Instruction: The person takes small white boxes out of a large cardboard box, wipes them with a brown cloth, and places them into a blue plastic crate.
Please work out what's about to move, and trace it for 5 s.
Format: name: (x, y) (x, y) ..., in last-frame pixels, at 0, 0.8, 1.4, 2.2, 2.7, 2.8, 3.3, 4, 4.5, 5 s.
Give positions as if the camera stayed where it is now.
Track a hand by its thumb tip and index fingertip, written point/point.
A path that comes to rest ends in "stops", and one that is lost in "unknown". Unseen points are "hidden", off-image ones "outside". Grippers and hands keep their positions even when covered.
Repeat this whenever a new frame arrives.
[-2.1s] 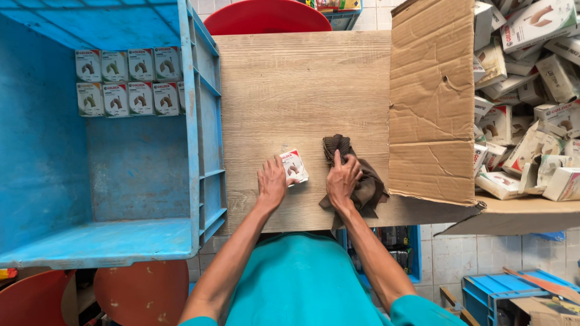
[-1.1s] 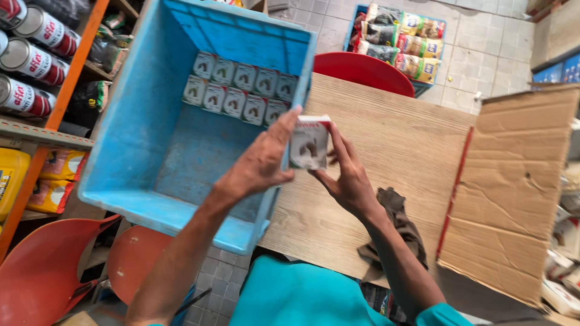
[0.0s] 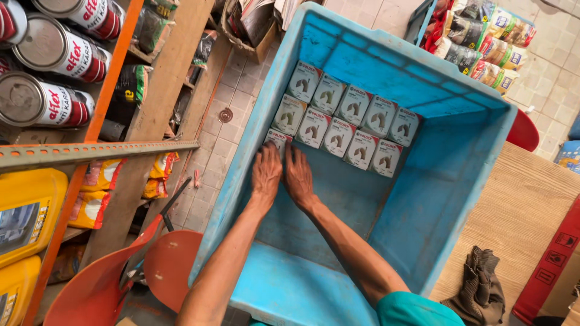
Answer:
small white box: (276, 142) (300, 175) stops
small white box: hidden hidden hidden outside outside outside outside (441, 283) (439, 283) (420, 275)
brown cloth: (478, 290) (478, 290) (478, 290) (478, 290) (478, 290) (478, 290) (478, 290) (478, 290) (485, 300) (453, 295)
left hand: (274, 157)/(272, 147) (402, 210)/(445, 182) outside outside outside outside outside (421, 286)/(458, 269) (425, 302)/(440, 263) (415, 290)/(427, 266)
right hand: (280, 168)/(287, 142) (442, 235)/(505, 213) outside outside outside outside outside (427, 295)/(446, 287) (473, 294)/(496, 282) (438, 298)/(443, 286)

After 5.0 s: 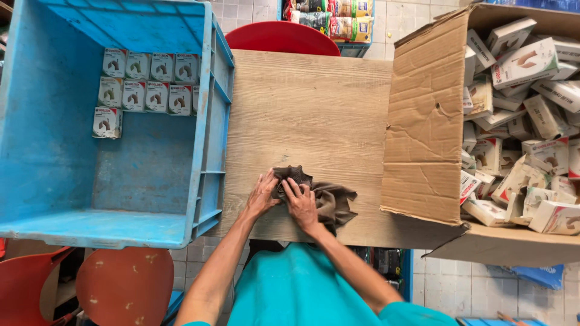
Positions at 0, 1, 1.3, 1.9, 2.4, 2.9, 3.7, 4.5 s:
small white box: (280, 187) (280, 184) (288, 183) (288, 181) (281, 174) (279, 186) (283, 186) (288, 182)
brown cloth: (317, 197) (315, 198) (341, 203) (323, 196) (314, 195) (318, 199) (320, 196) (343, 202)
left hand: (281, 202)/(282, 176) (282, 201)/(281, 167) (282, 201)/(280, 166) (288, 200)/(285, 164) (285, 200)/(279, 163) stops
right hand: (287, 196)/(281, 181) (287, 191)/(285, 175) (322, 197)/(318, 182) (298, 184)/(293, 168) (291, 201)/(284, 188) (299, 192)/(293, 176) (294, 189)/(292, 176) (324, 188)/(318, 177)

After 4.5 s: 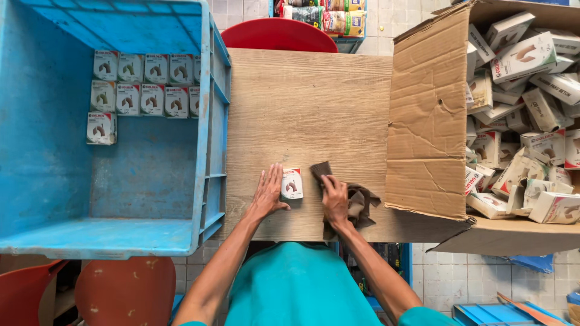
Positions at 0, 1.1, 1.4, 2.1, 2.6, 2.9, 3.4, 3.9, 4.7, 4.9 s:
small white box: (292, 183) (286, 178) (278, 185) (272, 187) (286, 183) (285, 183) (290, 186) (273, 158) (136, 136) (140, 134)
brown cloth: (347, 200) (324, 201) (320, 199) (330, 199) (326, 199) (326, 199) (349, 193) (344, 196) stops
left hand: (288, 210)/(282, 167) (286, 204)/(283, 168) (282, 205)/(279, 167) (272, 210)/(265, 170) (283, 207)/(280, 172) (282, 208)/(279, 172) (287, 206)/(286, 172) (273, 184)/(268, 138) (131, 153)/(131, 113) (134, 153)/(137, 124)
right hand: (327, 188)/(321, 176) (293, 203)/(287, 190) (288, 199)/(281, 188) (305, 191)/(302, 183) (299, 203)/(290, 193) (298, 200)/(286, 191) (302, 186)/(306, 169) (275, 182)/(286, 148) (135, 149)/(137, 120) (132, 149)/(130, 125)

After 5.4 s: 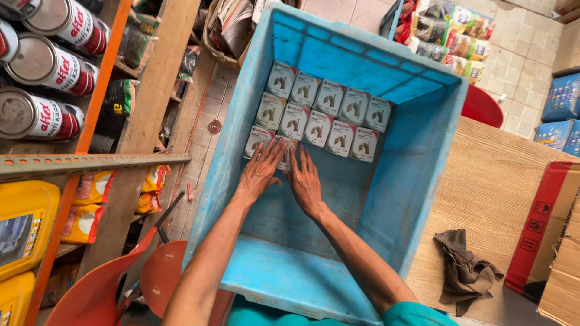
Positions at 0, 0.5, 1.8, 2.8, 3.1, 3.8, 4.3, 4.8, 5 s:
small white box: hidden hidden outside outside outside (424, 258) (421, 255) (407, 252) (412, 255)
brown cloth: (466, 270) (466, 270) (466, 270) (466, 270) (466, 270) (466, 270) (469, 279) (445, 272) (449, 274)
left hand: (277, 186)/(287, 145) (458, 201)/(472, 177) outside/(577, 244) outside outside (401, 271)/(434, 244) (405, 274)/(421, 235) (399, 266)/(412, 235) (399, 268)/(414, 235)
right hand: (285, 171)/(291, 149) (472, 206)/(508, 188) outside outside outside (415, 274)/(431, 262) (445, 265)/(459, 251) (419, 264)/(421, 250) (425, 265)/(426, 252)

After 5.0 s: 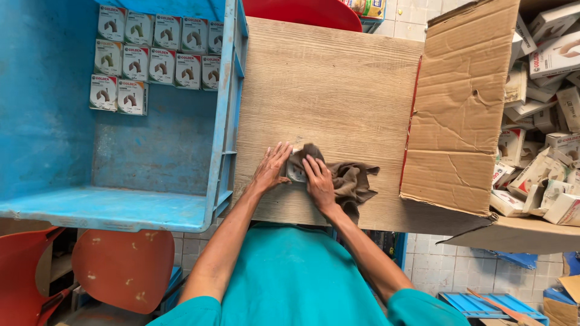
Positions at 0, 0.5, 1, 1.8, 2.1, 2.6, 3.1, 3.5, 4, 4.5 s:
small white box: (296, 168) (293, 169) (300, 162) (304, 167) (312, 164) (293, 168) (289, 168) (292, 172) (289, 169) (294, 165)
brown cloth: (339, 180) (336, 178) (341, 184) (362, 189) (362, 189) (336, 182) (341, 183) (335, 181) (333, 182) (341, 183)
left hand: (288, 184)/(293, 147) (288, 184)/(293, 147) (286, 182)/(292, 147) (302, 188)/(313, 149) (309, 186)/(316, 146) (295, 185)/(293, 147) (283, 188)/(278, 150) (286, 187)/(288, 151) stops
right hand: (307, 174)/(302, 159) (303, 171)/(295, 157) (312, 186)/(299, 176) (334, 175)/(331, 162) (333, 170)/(333, 159) (300, 173)/(295, 158) (308, 166)/(305, 153) (301, 175)/(296, 163) (286, 178)/(287, 165) (304, 189)/(293, 177)

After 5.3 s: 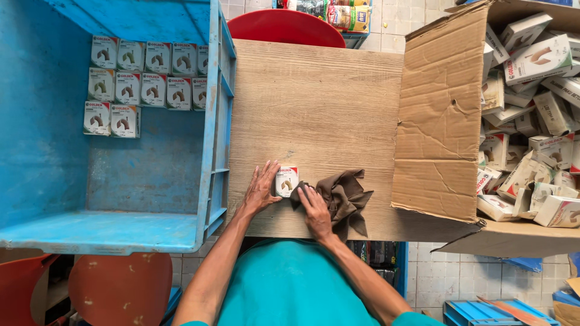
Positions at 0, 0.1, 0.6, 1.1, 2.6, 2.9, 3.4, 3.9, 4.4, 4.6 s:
small white box: (286, 181) (288, 181) (282, 183) (292, 181) (289, 184) (289, 183) (268, 159) (119, 116) (159, 123) (150, 122)
brown cloth: (340, 199) (342, 197) (333, 194) (366, 195) (359, 191) (356, 187) stops
left hand: (280, 201)/(280, 165) (280, 200)/(281, 165) (281, 202)/(281, 167) (292, 201)/(295, 162) (287, 204)/(292, 166) (283, 203)/(283, 166) (267, 187)/(250, 136) (124, 140)/(94, 92) (159, 142)/(151, 108) (147, 129)/(139, 107)
right hand: (307, 204)/(298, 189) (315, 198)/(306, 183) (295, 190)/(287, 177) (338, 189)/(336, 174) (338, 191)/(334, 171) (292, 196)/(298, 173) (273, 192)/(292, 147) (135, 142)/(129, 93) (170, 137)/(162, 109) (163, 142)/(157, 115)

